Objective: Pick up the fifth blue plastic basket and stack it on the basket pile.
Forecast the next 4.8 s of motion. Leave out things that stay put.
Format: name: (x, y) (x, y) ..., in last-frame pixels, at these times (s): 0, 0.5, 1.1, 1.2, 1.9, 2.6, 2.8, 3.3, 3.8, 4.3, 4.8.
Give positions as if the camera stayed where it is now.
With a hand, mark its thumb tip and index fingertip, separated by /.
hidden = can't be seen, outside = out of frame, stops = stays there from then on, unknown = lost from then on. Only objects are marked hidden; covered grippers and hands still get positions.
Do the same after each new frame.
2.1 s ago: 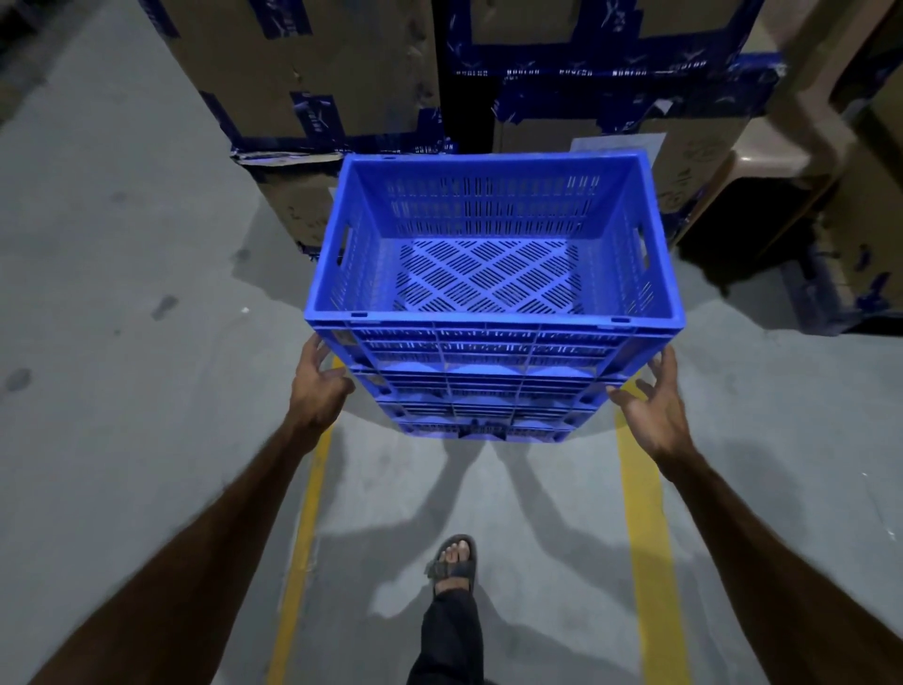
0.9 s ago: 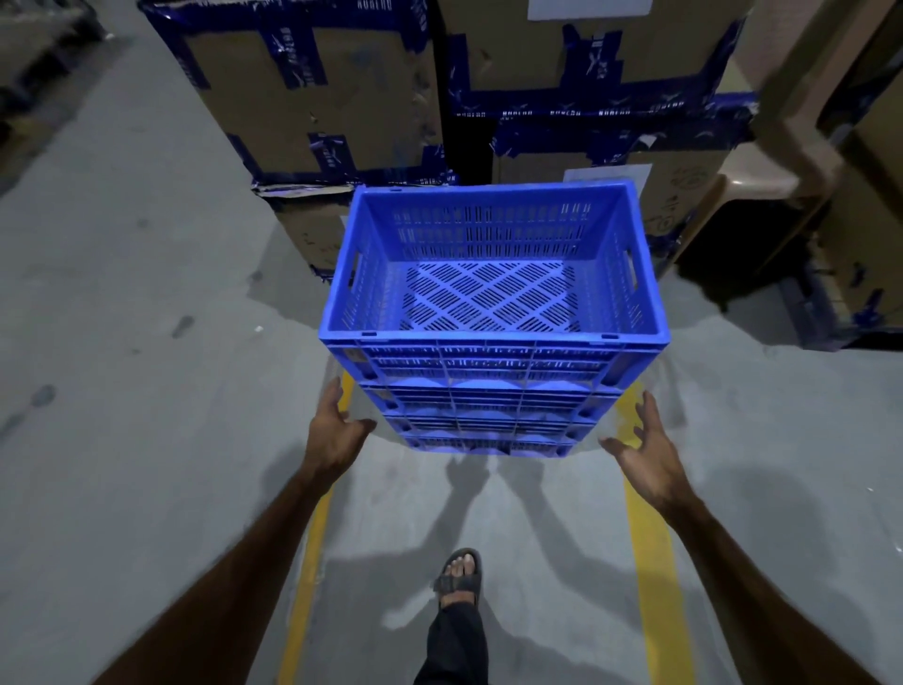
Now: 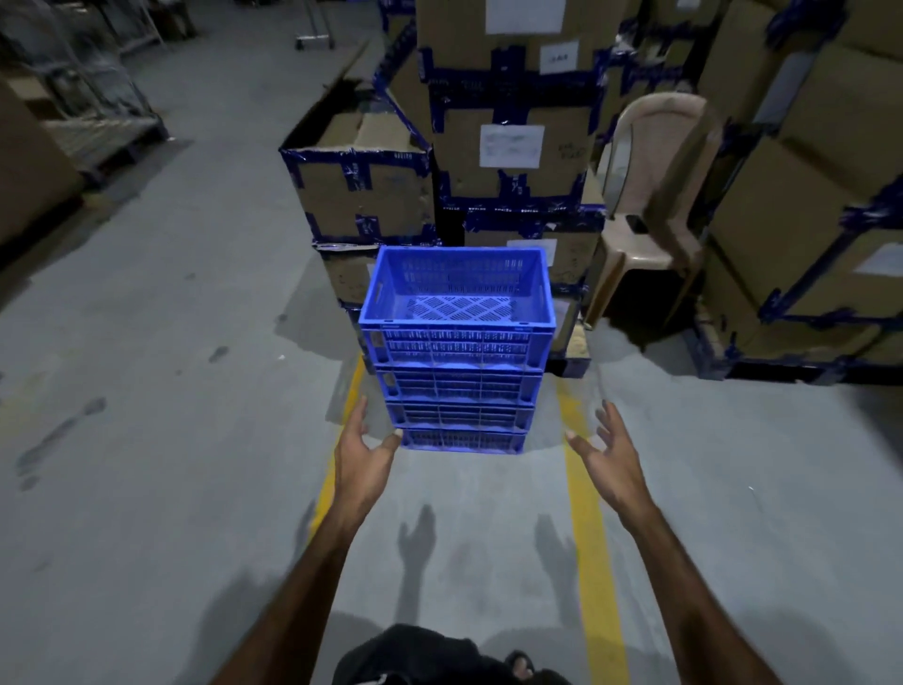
left hand: (400, 429)/(364, 398) (368, 500)/(346, 452) outside/(495, 660) outside unknown
right hand: (567, 431)/(604, 399) (574, 557)/(634, 529) outside outside unknown

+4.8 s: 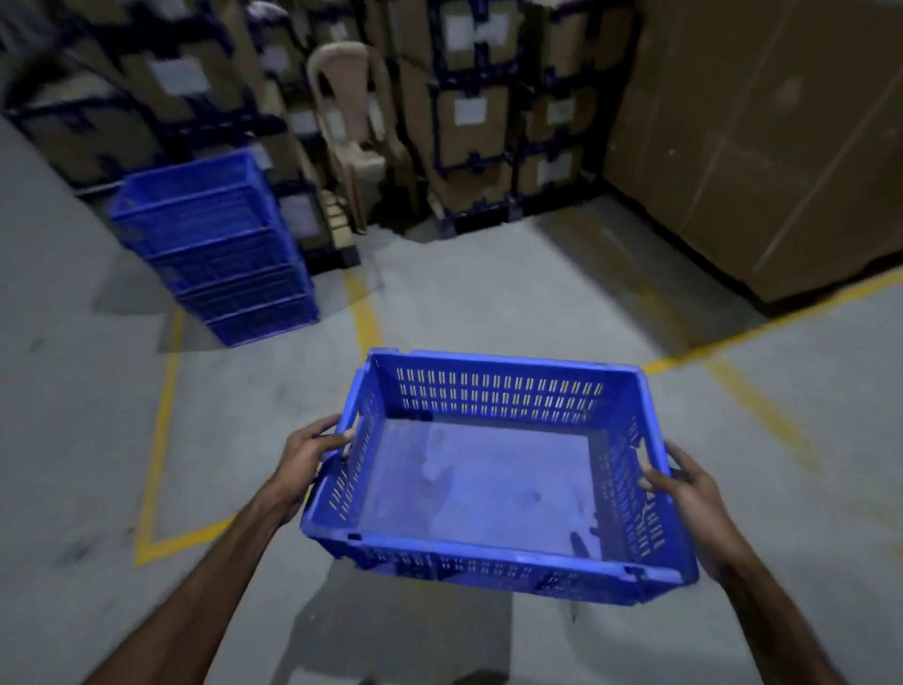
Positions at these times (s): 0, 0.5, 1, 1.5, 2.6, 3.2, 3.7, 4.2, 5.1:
blue plastic basket with solid bottom: (497, 473) (267, 444) (71, 425) (72, 343) (91, 176) (121, 146) (140, 119) (150, 126) (158, 134)
left hand: (350, 441)/(351, 421) (20, 440)/(47, 426) outside outside outside outside/(13, 139) (44, 112)/(45, 108) (70, 118)/(71, 110) (86, 146)/(85, 148)
right hand: (640, 466)/(647, 450) (421, 363)/(443, 329) (220, 313)/(256, 275) (200, 244)/(230, 225) (171, 121)/(192, 113) (189, 106)/(203, 100) (204, 89)/(208, 81) (211, 105)/(219, 101) (217, 132)/(222, 124)

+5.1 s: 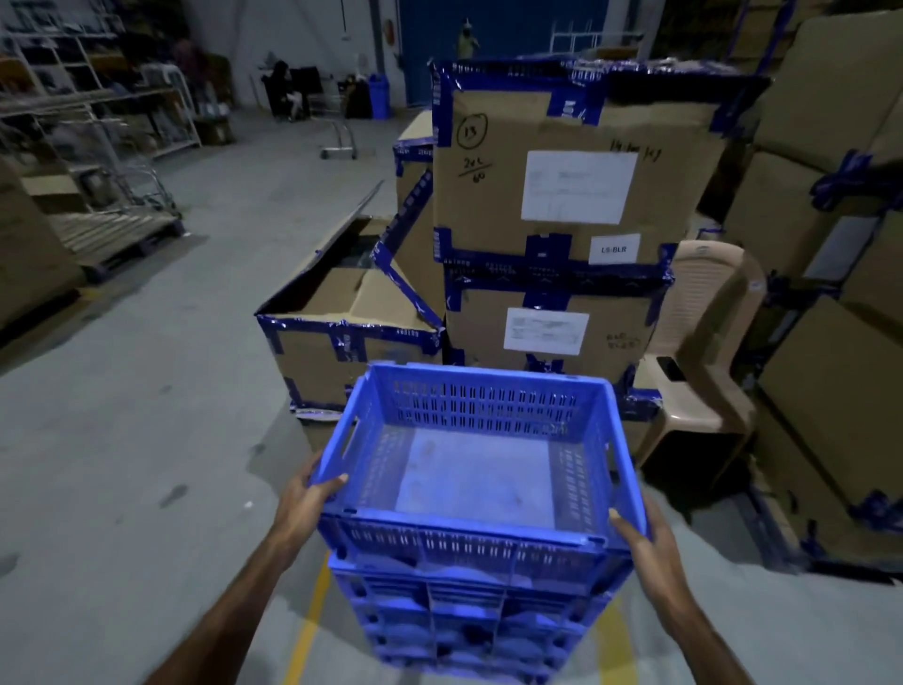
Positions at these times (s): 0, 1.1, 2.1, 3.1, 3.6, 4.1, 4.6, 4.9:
left hand: (345, 477)/(340, 457) (352, 510)/(344, 506) (347, 506)/(341, 499) (341, 507)/(334, 502) (341, 510)/(330, 499) (340, 510)/(325, 502) (370, 611)/(331, 574) outside
right hand: (609, 517)/(618, 490) (629, 525)/(623, 518) (626, 539)/(624, 524) (616, 535)/(615, 518) (617, 534)/(614, 527) (627, 541)/(617, 532) (661, 636)/(654, 616) outside

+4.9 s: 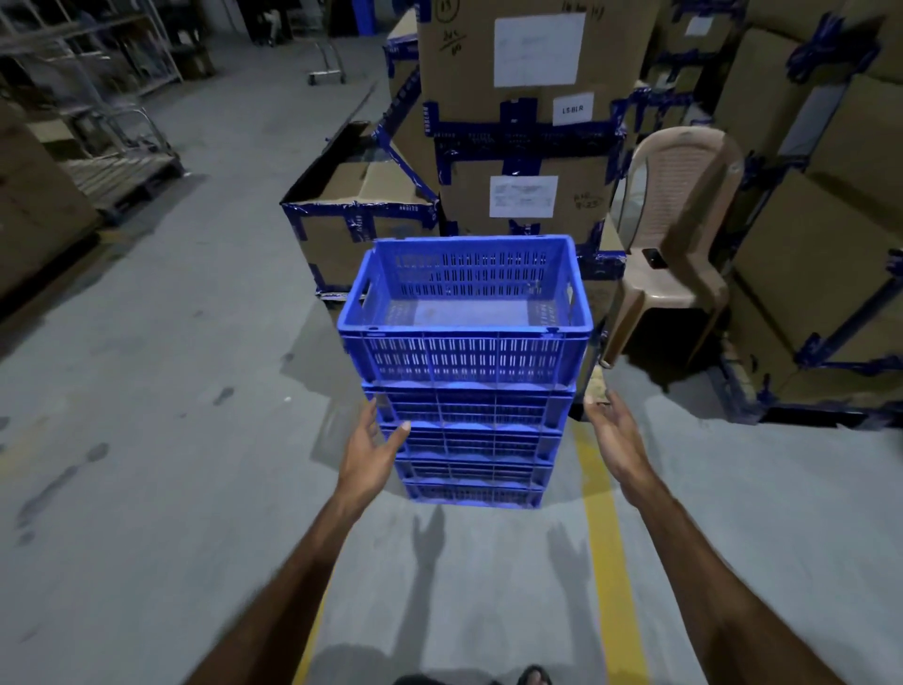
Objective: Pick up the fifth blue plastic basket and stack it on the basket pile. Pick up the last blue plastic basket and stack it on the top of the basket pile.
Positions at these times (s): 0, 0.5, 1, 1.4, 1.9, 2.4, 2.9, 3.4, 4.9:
left hand: (408, 423)/(382, 398) (351, 568)/(327, 520) outside outside unknown
right hand: (587, 398)/(585, 389) (558, 561)/(597, 531) outside unknown

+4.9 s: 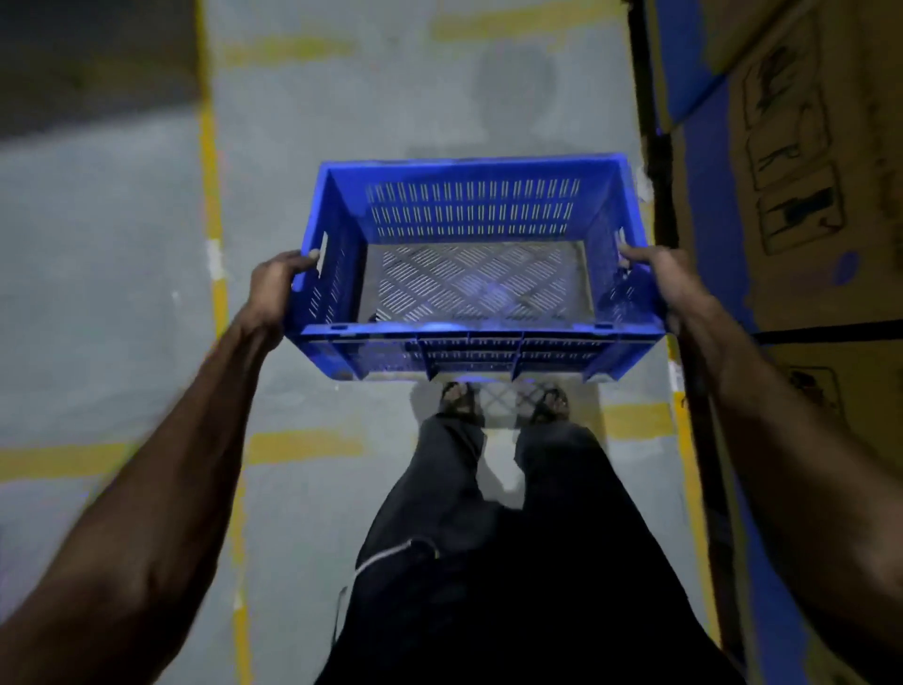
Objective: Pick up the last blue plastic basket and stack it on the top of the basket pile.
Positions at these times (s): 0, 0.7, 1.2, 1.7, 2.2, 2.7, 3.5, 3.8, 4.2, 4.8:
blue plastic basket with lattice bottom: (476, 268) (320, 400) (218, 657) outside outside outside outside outside outside outside
left hand: (317, 258)/(320, 261) (161, 622)/(166, 588) outside outside outside outside outside outside outside outside
right hand: (613, 250)/(618, 267) (415, 262)/(434, 267) (186, 513)/(215, 504) outside outside outside outside outside outside outside

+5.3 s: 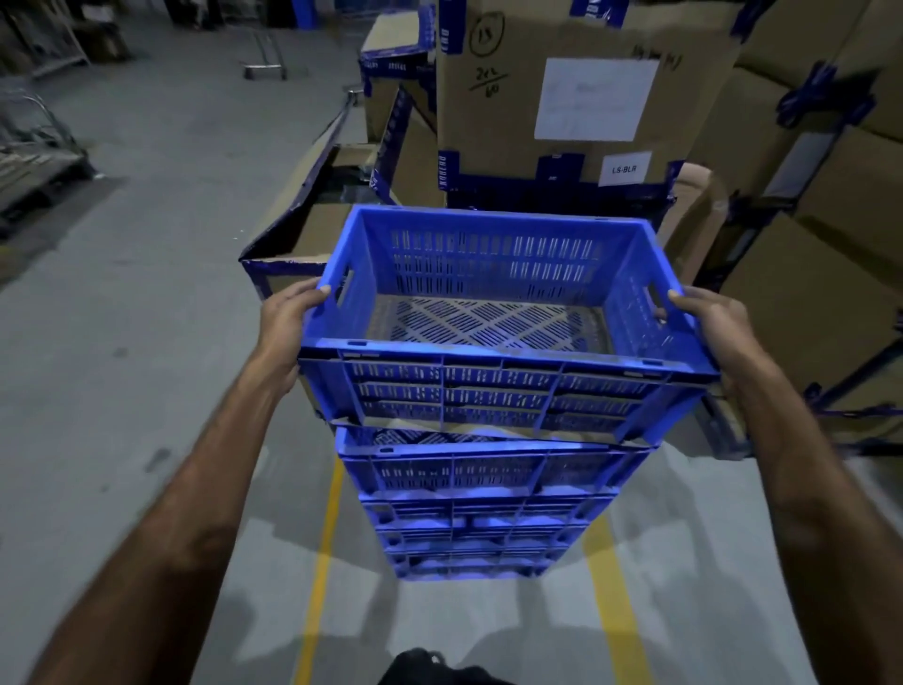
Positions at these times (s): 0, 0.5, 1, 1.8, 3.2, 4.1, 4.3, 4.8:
blue plastic basket with lattice bottom: (505, 321) (503, 331) (502, 332) (513, 334) stops
left hand: (332, 290)/(338, 287) (365, 448)/(327, 392) (353, 473)/(339, 395) (363, 484)/(347, 423) (354, 496)/(337, 445) (361, 494)/(351, 433) (365, 486)/(362, 439) (363, 482)/(356, 438)
right hand: (666, 292)/(663, 286) (647, 446)/(667, 406) (615, 478)/(664, 421) (631, 471)/(666, 415) (638, 480)/(657, 433) (648, 478)/(653, 430) (643, 480)/(653, 427) (639, 484)/(658, 425)

